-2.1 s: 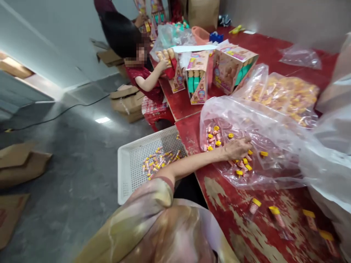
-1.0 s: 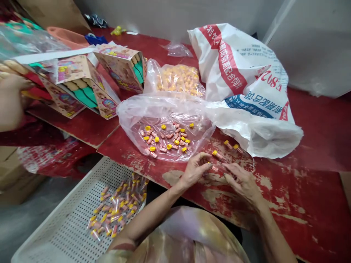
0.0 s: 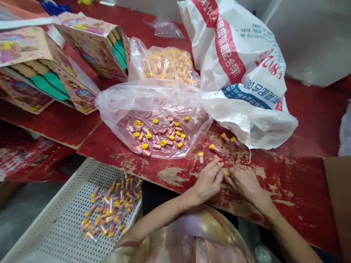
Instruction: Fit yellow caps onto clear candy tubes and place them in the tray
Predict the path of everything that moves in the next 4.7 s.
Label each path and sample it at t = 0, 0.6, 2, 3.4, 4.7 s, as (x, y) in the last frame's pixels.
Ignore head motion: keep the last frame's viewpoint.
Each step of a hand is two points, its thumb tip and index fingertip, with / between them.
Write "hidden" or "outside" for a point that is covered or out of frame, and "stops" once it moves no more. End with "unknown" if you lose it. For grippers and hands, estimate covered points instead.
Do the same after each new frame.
yellow-capped candy tube: (201, 157) hidden (199, 167) (211, 181) (196, 159)
yellow-capped candy tube: (225, 138) (225, 138) (225, 138) (220, 144) hidden
left hand: (221, 172)/(227, 164) (204, 164)/(212, 161) (204, 167)/(205, 157) (206, 177)/(212, 172) (203, 163)/(200, 157)
right hand: (228, 174)/(231, 176) (225, 173)/(227, 176) (230, 165)/(230, 170) (223, 146)/(224, 145) (211, 167)/(210, 166)

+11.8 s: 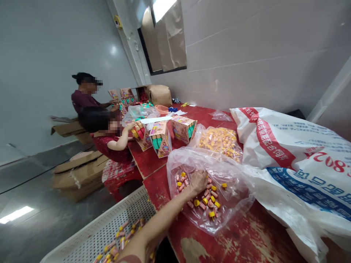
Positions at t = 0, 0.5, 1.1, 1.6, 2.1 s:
yellow cap with pink candy: hidden (220, 208) outside outside hidden
left hand: (207, 179)/(208, 178) (222, 212)/(219, 203) outside/(260, 255) outside outside/(248, 258)

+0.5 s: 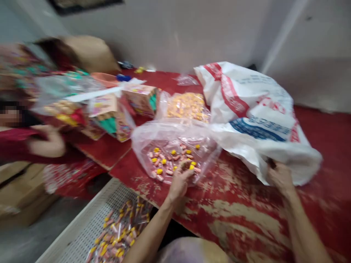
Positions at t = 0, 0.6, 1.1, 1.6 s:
yellow cap with pink candy: (194, 168) (230, 193) (230, 207) hidden
left hand: (195, 171)/(192, 164) (229, 193)/(226, 187) (225, 214)/(230, 217) (211, 204)/(218, 192)
right hand: (262, 160)/(264, 162) (236, 200)/(232, 189) (235, 210)/(232, 212) (234, 208)/(231, 209)

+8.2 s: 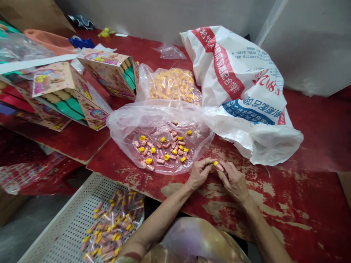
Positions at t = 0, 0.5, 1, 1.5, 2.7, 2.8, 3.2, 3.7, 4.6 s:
yellow cap with pink candy: (218, 166) (214, 166) (234, 180) (233, 169) (225, 176) stops
yellow cap with pink candy: hidden hidden hidden hidden (199, 172) (202, 172) (209, 174) (210, 178) (216, 186)
clear plastic tube: hidden hidden hidden hidden hidden hidden (228, 177) (228, 178) (222, 188)
left hand: (213, 165)/(217, 162) (211, 166)/(217, 162) (206, 155)/(211, 152) (177, 125)/(181, 125) (199, 175)/(195, 169) (201, 175)/(197, 169) (209, 176)/(206, 169) (209, 180)/(206, 173) (215, 188)/(216, 183)
right hand: (221, 171)/(218, 162) (220, 169)/(218, 164) (234, 181)/(237, 186) (238, 173)/(236, 165) unknown

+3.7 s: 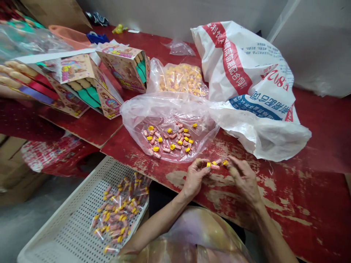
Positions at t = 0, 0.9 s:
yellow cap with pink candy: (212, 166) (217, 174)
clear plastic tube: (230, 167) (223, 176)
left hand: (211, 167)/(208, 162) (216, 175)/(218, 172)
right hand: (230, 167)/(228, 157) (220, 177)/(220, 175)

